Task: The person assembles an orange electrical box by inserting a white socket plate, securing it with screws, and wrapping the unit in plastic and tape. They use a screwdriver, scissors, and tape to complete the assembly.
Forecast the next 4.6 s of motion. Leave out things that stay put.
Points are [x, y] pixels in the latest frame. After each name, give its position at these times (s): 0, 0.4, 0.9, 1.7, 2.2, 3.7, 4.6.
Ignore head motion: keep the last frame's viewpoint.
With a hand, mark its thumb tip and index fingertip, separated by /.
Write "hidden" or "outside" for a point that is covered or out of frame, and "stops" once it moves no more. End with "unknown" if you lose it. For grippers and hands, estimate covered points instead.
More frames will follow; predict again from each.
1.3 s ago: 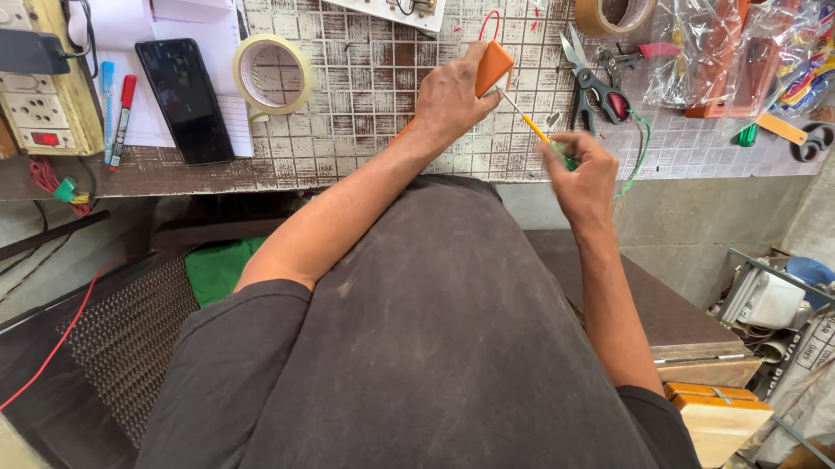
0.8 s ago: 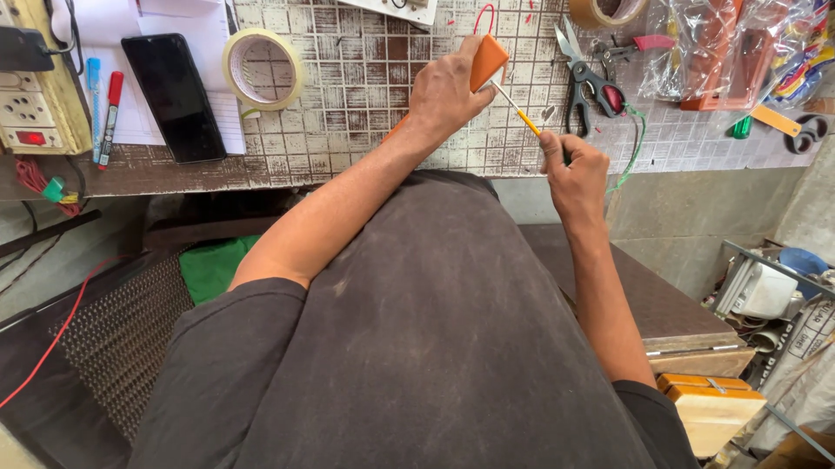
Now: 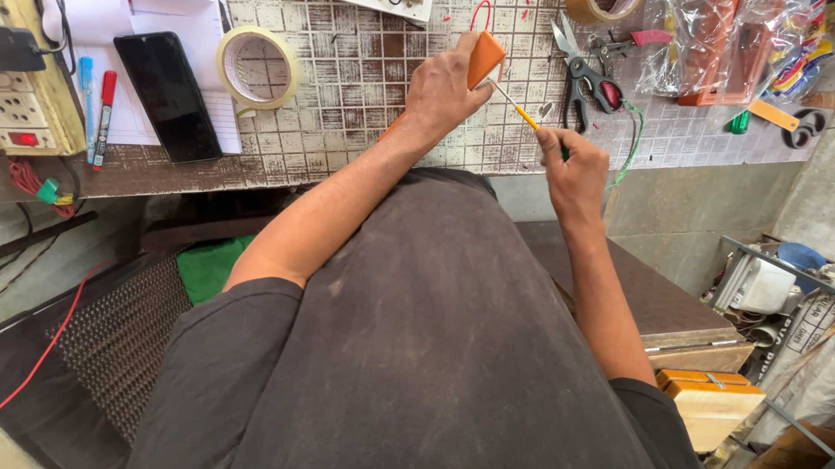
orange electrical box with white socket plate: [474, 70] [472, 70] [468, 73] [467, 74] [464, 72] [446, 98] [433, 97]
green and yellow screwdriver: [531, 122] [527, 121] [522, 125] [525, 123] [523, 119] [502, 53] [462, 42]
left hand: [491, 84]/[474, 39] [487, 85]/[472, 38] [487, 87]/[469, 41] [486, 87]/[468, 38] [484, 88]/[463, 37] [428, 130]/[398, 86] [193, 90]/[101, 67]
right hand: [538, 133]/[545, 144] [538, 127]/[538, 138] [537, 131]/[528, 154] [527, 140]/[547, 133] [531, 129]/[543, 126] [489, 72]/[490, 73] [469, 65]/[480, 61]

